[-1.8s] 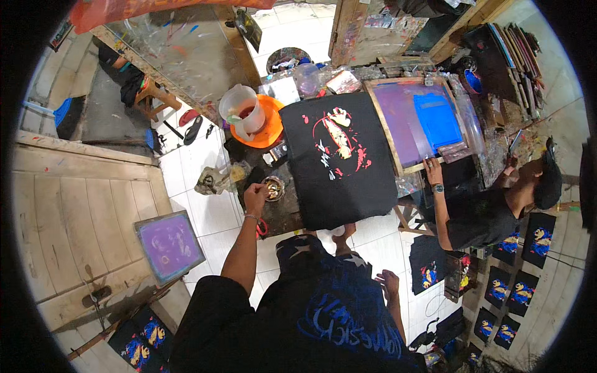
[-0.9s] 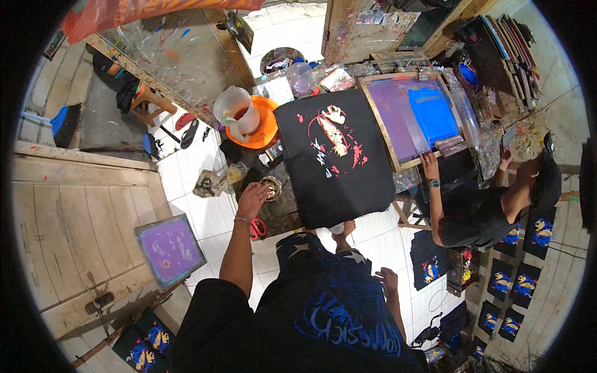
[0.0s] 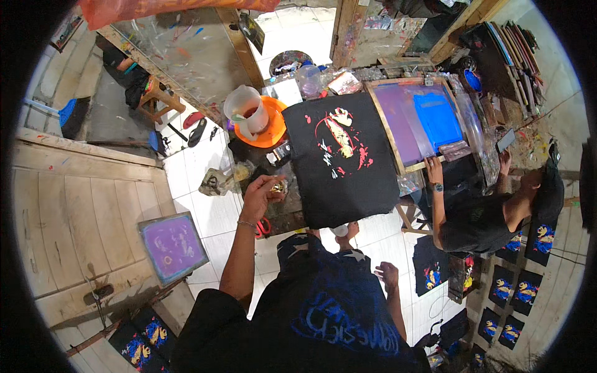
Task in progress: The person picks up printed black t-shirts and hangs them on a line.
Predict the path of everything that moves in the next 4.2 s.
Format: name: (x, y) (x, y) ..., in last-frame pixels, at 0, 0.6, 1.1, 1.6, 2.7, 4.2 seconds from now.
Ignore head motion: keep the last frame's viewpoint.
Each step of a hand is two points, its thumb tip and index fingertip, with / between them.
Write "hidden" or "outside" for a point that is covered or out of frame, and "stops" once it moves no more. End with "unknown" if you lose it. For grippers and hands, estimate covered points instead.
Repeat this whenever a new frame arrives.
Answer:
left hand: (271, 182)/(273, 182) (335, 180)/(337, 182) (336, 185)/(338, 183) (342, 211)/(343, 208) (353, 237)/(352, 234) (388, 336)/(389, 334)
right hand: (384, 265)/(381, 263) (341, 197)/(339, 183) (356, 204)/(351, 204) (352, 205)/(351, 210) (367, 240)/(363, 241) (389, 338)/(386, 337)

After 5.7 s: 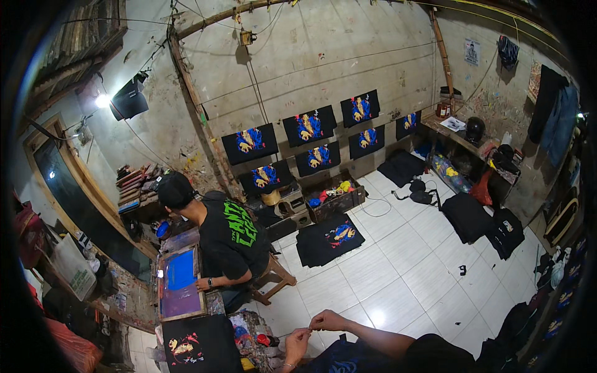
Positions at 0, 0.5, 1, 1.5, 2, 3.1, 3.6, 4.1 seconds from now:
left hand: (308, 332)/(310, 332) (300, 330)/(303, 328) (310, 334)/(313, 334) (308, 334)/(313, 334) (296, 335)/(298, 332) (309, 334)/(314, 335) (313, 335)/(317, 334) (297, 332)/(302, 334)

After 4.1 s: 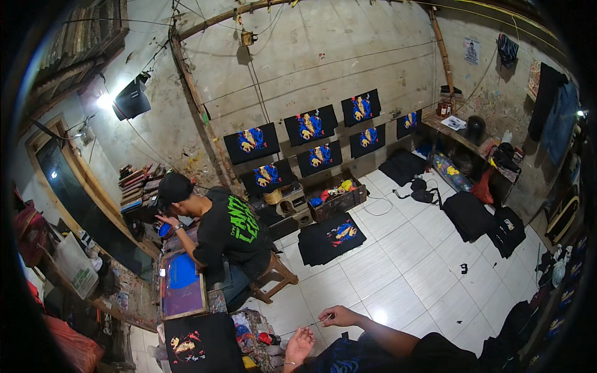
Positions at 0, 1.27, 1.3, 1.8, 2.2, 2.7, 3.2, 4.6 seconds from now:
left hand: (298, 328)/(303, 331) (301, 334)/(304, 335) (301, 334)/(305, 336) (310, 320)/(315, 322) (318, 319)/(322, 320) stops
right hand: (323, 325)/(321, 319) (332, 332)/(331, 327) (333, 332)/(332, 327) (343, 324)/(343, 320) (349, 321)/(348, 319) stops

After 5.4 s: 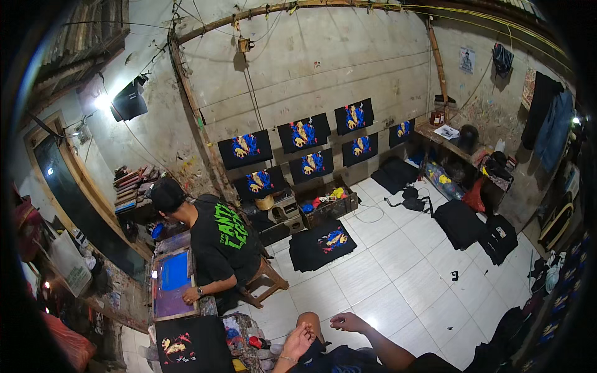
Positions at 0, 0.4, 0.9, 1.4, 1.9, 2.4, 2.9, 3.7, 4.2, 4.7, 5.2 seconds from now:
left hand: (302, 324)/(307, 326) (304, 325)/(308, 327) (306, 324)/(311, 327) (305, 324)/(310, 326) (305, 323)/(309, 325) (304, 323)/(308, 325) (304, 323)/(310, 325) (302, 322)/(308, 325) (299, 325)/(305, 327) (292, 329)/(296, 332) outside
right hand: (332, 326)/(332, 323) (333, 328)/(332, 326) (333, 327)/(333, 325) (334, 326)/(333, 324) (334, 325)/(334, 323) (333, 327)/(333, 325) (333, 325)/(333, 324) (331, 324)/(331, 323) (328, 327)/(329, 325) (325, 330)/(326, 328) (357, 340)/(357, 342)

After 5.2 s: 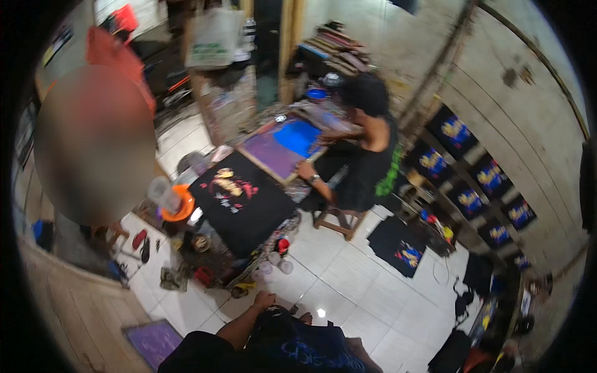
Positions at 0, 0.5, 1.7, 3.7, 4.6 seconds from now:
black t-shirt with blue, yellow and red print: hidden (314, 146) (314, 146) (441, 318) (519, 275)
left hand: (275, 296)/(273, 300) (228, 272)/(228, 273) (257, 325)/(257, 324) (470, 282)/(469, 286) (529, 246)/(525, 248)
right hand: (345, 338)/(341, 338) (321, 291)/(320, 292) (280, 190)/(274, 188) (478, 342)/(479, 331) (539, 283)/(539, 282)

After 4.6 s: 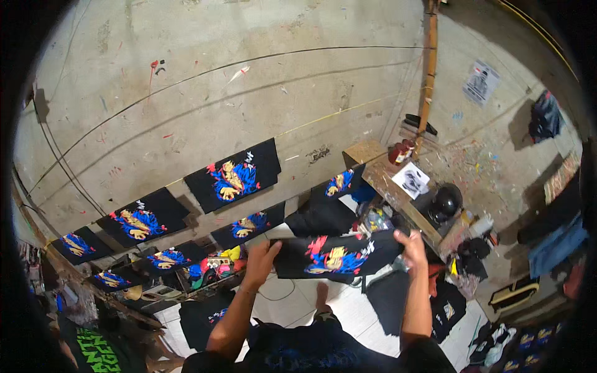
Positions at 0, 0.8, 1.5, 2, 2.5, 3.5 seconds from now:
black t-shirt with blue, yellow and red print: (336, 256) (339, 137) (336, 143) (336, 137) (336, 137) hidden
left hand: (280, 245)/(277, 253) (307, 122)/(309, 128) (307, 134)/(299, 128) (292, 320)/(287, 321) (295, 372)/(295, 369) outside
right hand: (396, 233)/(395, 230) (369, 106)/(369, 109) (365, 107)/(368, 108) (348, 216)/(350, 217) (303, 302)/(303, 300) outside

